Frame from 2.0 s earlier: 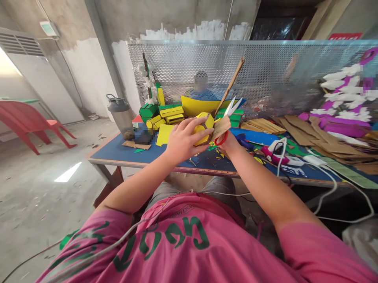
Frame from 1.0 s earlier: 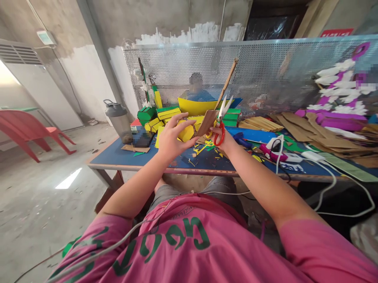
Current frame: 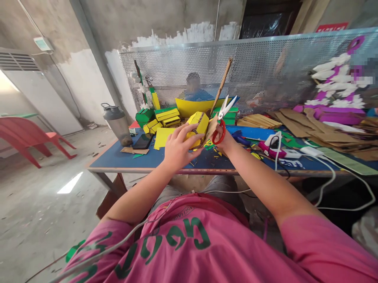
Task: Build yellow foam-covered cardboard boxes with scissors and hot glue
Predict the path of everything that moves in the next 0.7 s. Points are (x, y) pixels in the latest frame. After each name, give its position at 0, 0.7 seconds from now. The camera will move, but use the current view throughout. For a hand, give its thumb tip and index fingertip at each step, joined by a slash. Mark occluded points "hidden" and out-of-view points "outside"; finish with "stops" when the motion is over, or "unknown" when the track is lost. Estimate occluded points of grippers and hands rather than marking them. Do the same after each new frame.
square brown cardboard piece: (211, 129) (203, 128)
left hand: (200, 147)/(203, 136) (199, 143)/(195, 129)

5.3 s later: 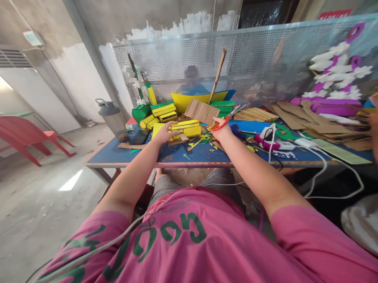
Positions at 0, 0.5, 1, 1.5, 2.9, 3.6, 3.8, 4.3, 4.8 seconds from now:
yellow foam-covered octagonal box: (185, 130) (170, 118) (178, 123) (179, 119) stops
red-handled scissors: hidden hidden (211, 117) (211, 121) hidden (200, 135) (200, 134) (204, 130) (208, 123)
square brown cardboard piece: hidden hidden (197, 134) (198, 141) (196, 150) (196, 150) (196, 150) (196, 150) (194, 139)
left hand: (181, 133)/(178, 124) (160, 114)/(163, 120) (167, 115)/(164, 119) (183, 137)/(188, 137) (176, 136)/(179, 135) (174, 122)/(179, 123) (174, 123)/(181, 124) (177, 122)/(176, 123) (179, 130)/(180, 131)

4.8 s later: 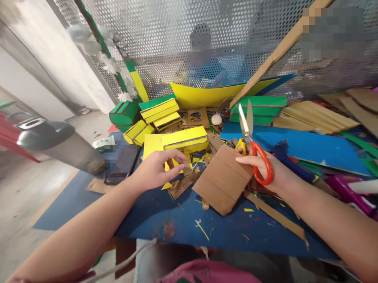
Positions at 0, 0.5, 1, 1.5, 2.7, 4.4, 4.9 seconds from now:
yellow foam-covered octagonal box: (185, 141) (185, 141) (185, 141) hidden (162, 137) (185, 153) (185, 153)
red-handled scissors: (241, 153) (255, 142) (241, 151) (241, 150) (248, 143) hidden hidden
square brown cardboard piece: (212, 181) (209, 161) (193, 133) (198, 141) (222, 142) hidden hidden
left hand: (184, 167)/(186, 164) (186, 162)/(181, 162) (182, 160)/(175, 154) (179, 155)/(173, 152) (170, 149)/(152, 119) (191, 178)/(177, 136) (184, 178)/(179, 135)

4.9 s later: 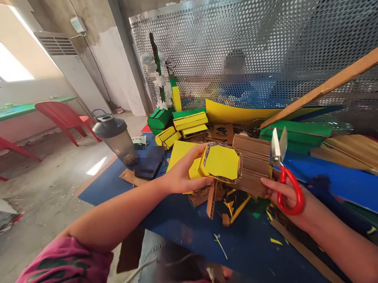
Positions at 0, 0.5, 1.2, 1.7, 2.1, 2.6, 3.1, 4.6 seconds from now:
yellow foam-covered octagonal box: (217, 164) (216, 164) (211, 162) (207, 162) (209, 159) (202, 159) (213, 158) (214, 171)
left hand: (212, 186)/(213, 146) (208, 185)/(210, 145) (206, 177)/(206, 143) (207, 175)/(204, 140) (208, 171)/(204, 137) (209, 180)/(199, 141) (219, 180)/(217, 139) (215, 196)/(223, 150)

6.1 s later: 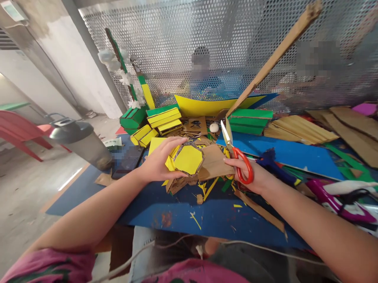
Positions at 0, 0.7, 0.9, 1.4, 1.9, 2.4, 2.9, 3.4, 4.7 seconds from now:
yellow foam-covered octagonal box: (186, 159) (185, 159) (185, 159) (182, 157) (181, 152) (180, 151) (180, 149) stops
left hand: (187, 180)/(187, 139) (186, 180)/(185, 140) (187, 180)/(185, 142) (185, 176)/(183, 142) (185, 170)/(184, 144) (186, 170)/(180, 134) (183, 170)/(178, 137) (184, 171)/(177, 136) (184, 168)/(176, 135)
right hand: (221, 159)/(219, 153) (221, 159)/(219, 153) (221, 160)/(220, 153) (221, 160)/(223, 157) (220, 160)/(222, 157) (220, 160)/(223, 157) (220, 160)/(224, 158) (220, 160)/(226, 159) (220, 161)/(223, 157)

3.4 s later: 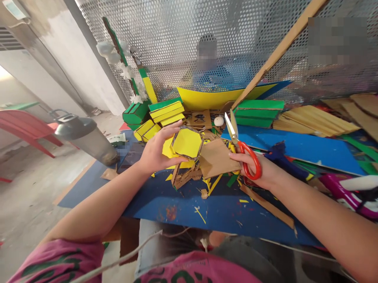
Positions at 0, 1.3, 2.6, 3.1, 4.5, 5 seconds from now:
yellow foam-covered octagonal box: (185, 144) (184, 141) (184, 140) (188, 138) (192, 149) (195, 152)
square brown cardboard piece: (218, 158) (217, 159) (217, 159) (218, 159) (224, 165) (226, 167)
left hand: (187, 166)/(180, 130) (188, 163)/(179, 129) (187, 160)/(177, 124) (186, 155)/(177, 125) (196, 166)/(192, 132) (192, 165)/(193, 133)

